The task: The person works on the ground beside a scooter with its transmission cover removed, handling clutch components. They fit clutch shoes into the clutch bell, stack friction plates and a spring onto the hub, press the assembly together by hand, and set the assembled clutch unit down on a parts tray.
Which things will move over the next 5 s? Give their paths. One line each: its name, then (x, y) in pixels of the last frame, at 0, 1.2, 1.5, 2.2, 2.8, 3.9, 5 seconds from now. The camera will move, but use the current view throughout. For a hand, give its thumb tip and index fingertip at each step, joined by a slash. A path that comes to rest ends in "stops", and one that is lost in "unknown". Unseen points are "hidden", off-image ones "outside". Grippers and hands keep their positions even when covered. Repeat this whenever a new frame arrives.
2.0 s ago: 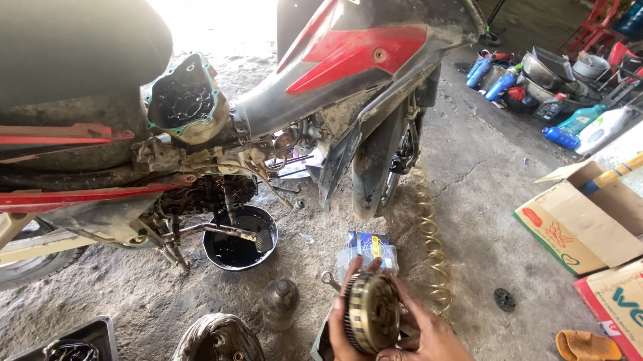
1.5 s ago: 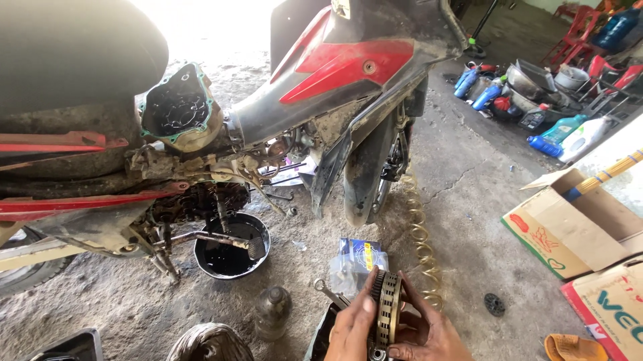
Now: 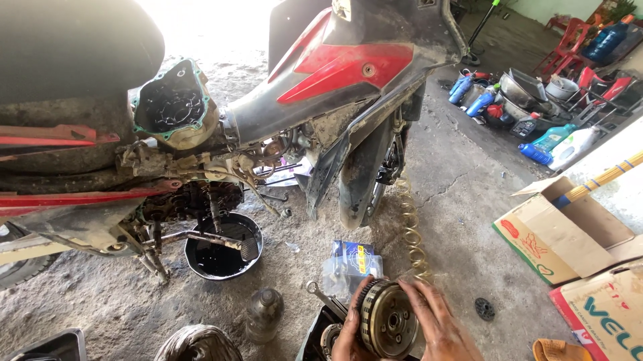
round metal clutch pressure plate: (390, 320) (443, 303) (447, 298) (451, 294) (453, 295) (447, 302) (442, 306)
left hand: (351, 307)/(369, 280) (326, 300)/(350, 269) (326, 299)/(352, 276) (326, 302)/(347, 285) (328, 307)/(347, 283) stops
right hand: (404, 336)/(408, 282) (485, 304)/(443, 281) (493, 290)/(438, 269) (496, 284)/(447, 267) (500, 284)/(443, 266) (495, 298)/(438, 275) (485, 304)/(442, 287)

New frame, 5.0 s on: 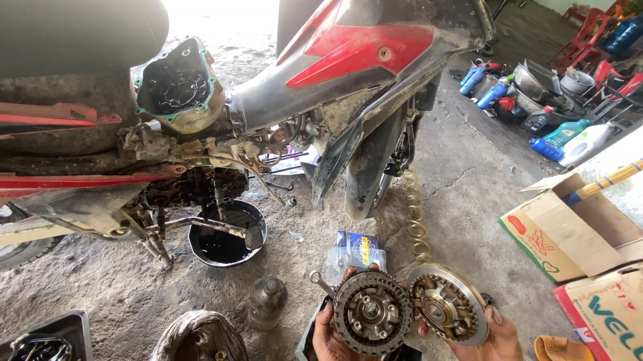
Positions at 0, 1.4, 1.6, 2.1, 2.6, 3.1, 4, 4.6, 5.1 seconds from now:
clutch basket with ring gear and friction plates: (372, 312) (372, 309) (367, 311) (364, 310) (360, 311) (359, 311) (356, 308) (352, 303) (365, 306)
round metal clutch pressure plate: (448, 304) (408, 301) (397, 311) (383, 313) (381, 313) (378, 314) (364, 310) (369, 308) (380, 310)
left hand: (329, 304)/(349, 280) (340, 306)/(352, 272) (341, 312)/(352, 275) (339, 316)/(351, 280) (338, 316)/(348, 280) (337, 318)/(346, 283) (327, 309)/(343, 277) (332, 309)/(342, 273) (349, 317)/(354, 276)
right hand: (493, 304)/(448, 284) (413, 321)/(417, 277) (383, 336)/(412, 275) (357, 337)/(412, 271) (356, 335)/(406, 270) (357, 344)/(398, 268) (356, 348)/(379, 269) (360, 348)/(389, 273) (379, 348)/(391, 276)

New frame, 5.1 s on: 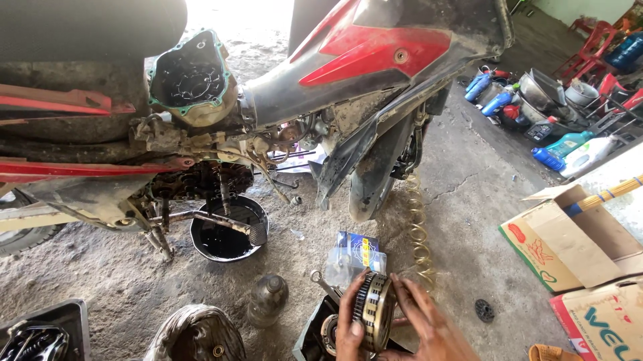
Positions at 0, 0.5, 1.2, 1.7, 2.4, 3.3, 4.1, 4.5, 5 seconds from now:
clutch basket with ring gear and friction plates: (370, 309) (372, 311) (372, 314) (370, 315) (371, 315) (373, 315) (398, 310) stops
round metal clutch pressure plate: (385, 314) (386, 313) (386, 316) (386, 320) (386, 320) (387, 318) (419, 314) stops
left hand: (355, 319)/(360, 278) (375, 331)/(367, 282) (371, 332)/(365, 286) (364, 334)/(369, 278) (365, 338)/(367, 276) (374, 342)/(370, 277) (397, 335)/(384, 280) stops
right hand: (382, 351)/(396, 279) (387, 345)/(400, 278) (397, 336)/(397, 283) (393, 330)/(399, 282) (385, 336)/(396, 282) (389, 336)/(398, 281) (409, 355)/(412, 266) stops

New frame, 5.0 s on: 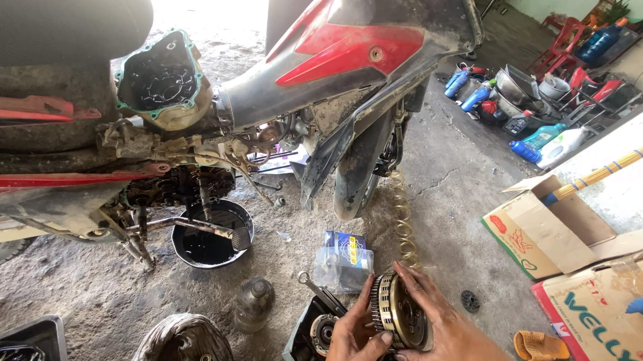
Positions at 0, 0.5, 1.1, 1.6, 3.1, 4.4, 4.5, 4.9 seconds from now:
clutch basket with ring gear and friction plates: (387, 309) (382, 309) (382, 309) (381, 311) (370, 305) (340, 313) (338, 315) (334, 314)
round metal clutch pressure plate: (407, 312) (403, 311) (402, 312) (401, 312) (376, 305) (342, 312) (343, 315) (348, 317)
left hand: (387, 332)/(371, 279) (382, 332)/(368, 279) (388, 329)/(368, 280) (386, 333)/(367, 283) (351, 320)/(351, 273) (309, 310)/(333, 270) (311, 313)/(332, 272) (300, 304)/(333, 272)
right hand: (398, 355)/(400, 263) (399, 358)/(397, 266) (395, 355)/(395, 267) (398, 352)/(394, 270) (397, 304)/(392, 290) (359, 317)/(373, 300) (360, 323)/(379, 286) (352, 350)/(365, 281)

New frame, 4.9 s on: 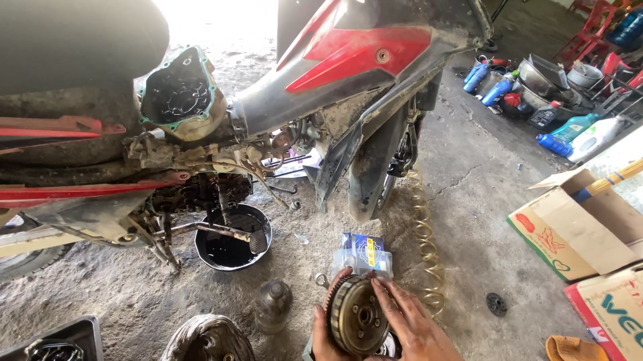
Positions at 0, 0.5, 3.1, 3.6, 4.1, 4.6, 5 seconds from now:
clutch basket with ring gear and friction plates: (348, 313) (358, 316) (413, 332) (387, 320) (369, 317) (358, 319) (358, 320)
round metal clutch pressure plate: (362, 316) (375, 319) hidden hidden (384, 319) (371, 322) (368, 326)
left hand: (314, 302)/(346, 271) (333, 315)/(353, 277) (388, 330)/(379, 324) (381, 320)/(363, 284) (353, 338)/(359, 302) (324, 326)/(358, 299) (321, 319)/(356, 301)
right hand: (366, 349)/(378, 281) (374, 342)/(391, 282) outside/(432, 340) (415, 335)/(413, 299) (396, 329)/(404, 296) (376, 338)/(383, 287) (388, 328)/(391, 291)

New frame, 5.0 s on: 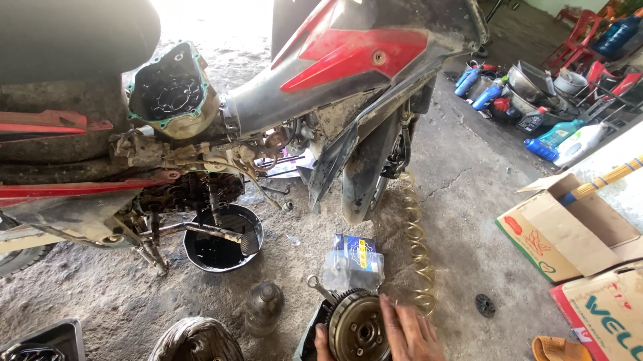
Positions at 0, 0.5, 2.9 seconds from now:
clutch basket with ring gear and friction plates: (352, 325) (356, 325) (445, 308)
left hand: (315, 324)/(350, 305) (338, 344)/(353, 325) outside
right hand: (382, 333)/(385, 295) (370, 349)/(389, 298) (459, 293)/(453, 286)

